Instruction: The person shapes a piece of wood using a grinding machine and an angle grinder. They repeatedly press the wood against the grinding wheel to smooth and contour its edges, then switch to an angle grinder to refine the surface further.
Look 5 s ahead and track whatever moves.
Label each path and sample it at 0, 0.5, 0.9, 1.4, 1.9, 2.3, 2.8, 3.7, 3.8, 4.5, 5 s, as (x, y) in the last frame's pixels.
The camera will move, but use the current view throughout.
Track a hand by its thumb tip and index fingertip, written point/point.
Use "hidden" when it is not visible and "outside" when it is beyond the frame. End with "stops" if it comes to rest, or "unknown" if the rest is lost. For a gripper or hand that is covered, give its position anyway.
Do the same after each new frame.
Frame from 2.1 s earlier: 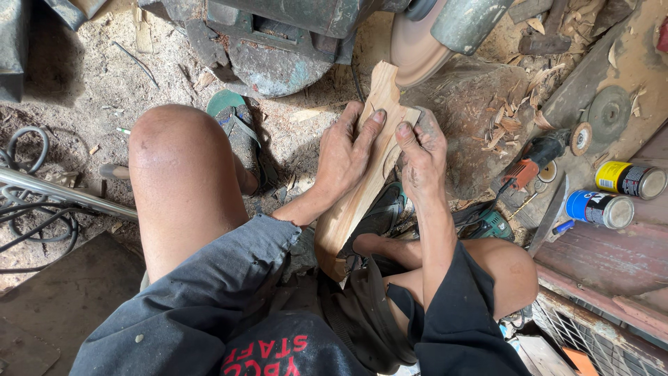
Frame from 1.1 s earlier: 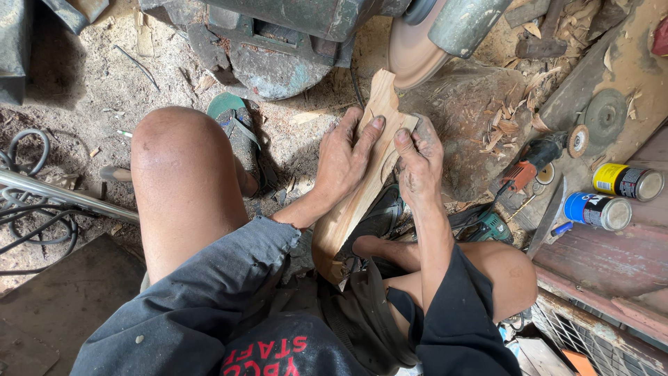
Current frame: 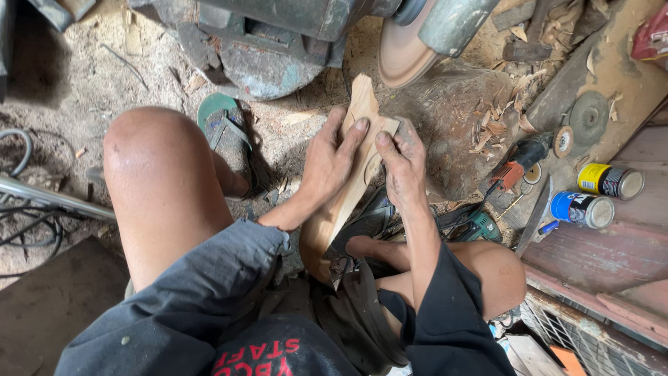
long carved light wooden piece: (350, 186) (354, 179) (356, 182) (356, 183) (356, 180) (358, 183) (403, 168) (398, 164) (399, 163) (399, 170) (389, 163)
left hand: (364, 122)/(356, 115) (370, 112)/(363, 112) (373, 115)/(364, 115) (370, 120)/(363, 121) (371, 114)/(362, 116) (371, 118)/(361, 120) (411, 177)/(410, 159) (396, 117)/(400, 117) (396, 116)/(399, 114) (396, 126)/(399, 125) (389, 116)/(391, 117)
right hand: (380, 136)/(384, 119) (384, 127)/(387, 109) (386, 130)/(390, 114) (385, 133)/(388, 118) (385, 130)/(387, 112) (387, 132)/(388, 119) (433, 143)/(410, 136) (418, 112)/(420, 104) (418, 111)/(419, 104) (418, 120)/(418, 115) (415, 115)/(414, 107)

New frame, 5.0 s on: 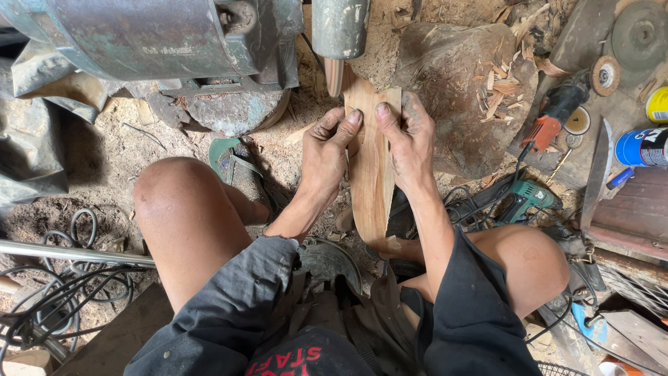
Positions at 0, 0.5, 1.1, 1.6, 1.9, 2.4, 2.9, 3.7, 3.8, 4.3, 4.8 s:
long carved light wooden piece: (371, 165) (374, 168) (364, 182) (338, 160) (384, 176) (393, 165) (380, 165) (366, 171) (365, 172) stops
left hand: (357, 118)/(363, 116) (357, 121)/(362, 120) (352, 153)/(364, 146) (354, 165)/(340, 140) (370, 150)/(383, 149) (364, 131)/(372, 129) (355, 130)/(362, 122) (351, 119)/(356, 117) (350, 118)/(356, 115) stops
right hand: (380, 109)/(381, 101) (379, 113)/(381, 103) (376, 149)/(382, 142) (337, 190)/(348, 164) (394, 163)/(412, 145) (394, 132)/(402, 137) (386, 138)/(400, 132) (377, 132)/(383, 138) (376, 133)/(382, 139) (375, 136)/(377, 143) (373, 136)/(377, 142)

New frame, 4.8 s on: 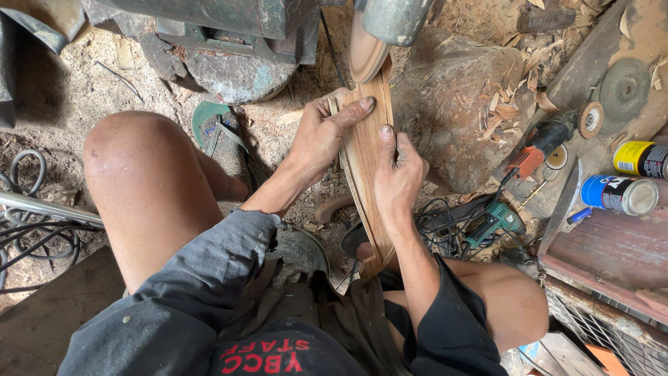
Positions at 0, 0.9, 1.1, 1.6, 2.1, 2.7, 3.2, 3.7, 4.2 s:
long carved light wooden piece: (366, 165) (364, 173) (373, 174) (374, 195) (358, 185) (338, 169) (342, 169) stops
left hand: (368, 103)/(374, 106) (359, 114)/(363, 116) (377, 133)/(375, 122) (386, 146)/(379, 147) (352, 123)/(356, 140) (333, 92)/(341, 106) (339, 92)/(344, 112) (342, 92)/(346, 110) (344, 94)/(349, 112)
right hand: (386, 131)/(385, 138) (382, 142)/(384, 146) (387, 144)/(389, 142) (391, 145)/(371, 147) (369, 158)/(368, 135) (350, 136)/(352, 112) (356, 134)/(358, 111) (359, 134)/(361, 112) (360, 136)/(362, 115)

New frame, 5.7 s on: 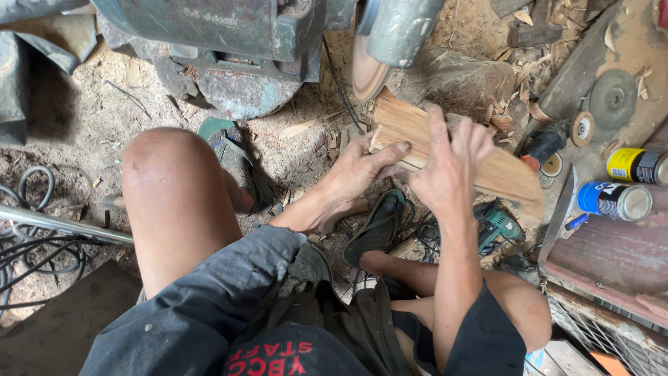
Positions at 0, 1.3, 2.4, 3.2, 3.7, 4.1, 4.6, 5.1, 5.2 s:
long carved light wooden piece: (459, 155) (438, 158) (433, 134) (402, 128) (422, 65) (427, 31) (420, 36) (417, 55) (416, 56)
left hand: (405, 145)/(412, 138) (394, 240)/(397, 218) (378, 205)/(383, 192) (351, 168)/(366, 184) (387, 177)/(391, 190) (384, 116)/(395, 142) (387, 101)/(397, 128) stops
right hand: (416, 158)/(431, 105) (450, 133)/(414, 125) (470, 139)/(444, 116) (407, 147)/(423, 107) (409, 86)/(448, 52) (421, 36)/(447, 16) (422, 23)/(426, 0) stops

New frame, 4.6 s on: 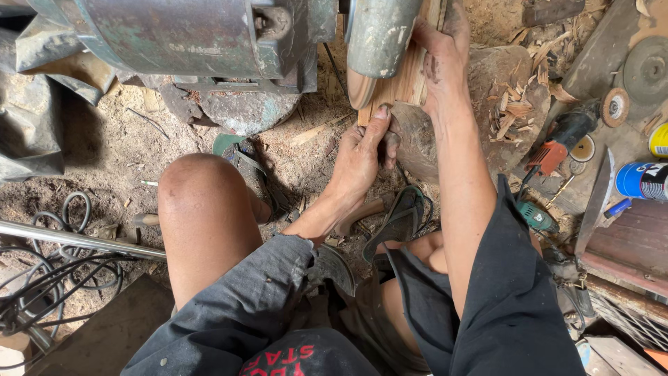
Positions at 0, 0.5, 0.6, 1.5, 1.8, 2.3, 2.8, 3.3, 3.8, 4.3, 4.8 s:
long carved light wooden piece: (413, 37) (413, 56) (412, 57) (406, 60) (406, 57) (408, 48) (399, 49) (396, 26) (386, 48) (378, 77) (400, 35)
left hand: (383, 110)/(398, 135) (381, 109)/(397, 135) (381, 109)/(397, 134) (378, 113)/(394, 139) (377, 129)/(392, 154) (373, 121)/(381, 146) (375, 115)/(380, 142) (373, 128)/(382, 149) (365, 172)/(374, 188) (358, 198)/(369, 220) (372, 137)/(381, 159)
right hand: (414, 21)/outside (413, 19)/outside (413, 19)/outside (404, 36)/(407, 4) (404, 46)/(419, 9) (397, 30)/outside (393, 30)/outside (382, 31)/outside (374, 78)/(415, 34) (369, 101)/(411, 60) (390, 45)/outside

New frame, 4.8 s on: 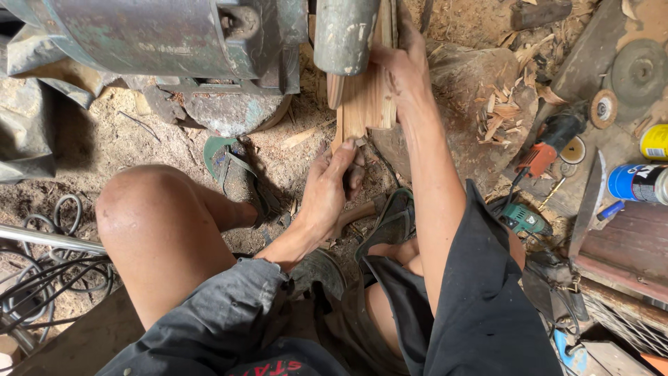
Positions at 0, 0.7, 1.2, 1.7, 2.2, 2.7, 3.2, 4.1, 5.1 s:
long carved light wooden piece: (376, 44) (370, 53) (358, 98) (359, 138) (358, 108) (357, 91) (358, 123) (374, 168) (372, 158)
left hand: (349, 143)/(359, 164) (343, 162)/(355, 182) (338, 212)/(349, 206) (361, 230)/(367, 221) (352, 189)/(360, 186) (352, 166)/(358, 169) (361, 212)/(368, 206) (404, 253)/(401, 224) (402, 245)/(396, 217)
right hand: (368, 54)/(395, 0) (355, 72)/(395, 18) (350, 140)/(394, 91) (355, 122)/(382, 79) (352, 87)/(385, 37) (356, 67)/(382, 17) (350, 106)/(386, 68) (369, 167)/(373, 107) (365, 153)/(367, 97)

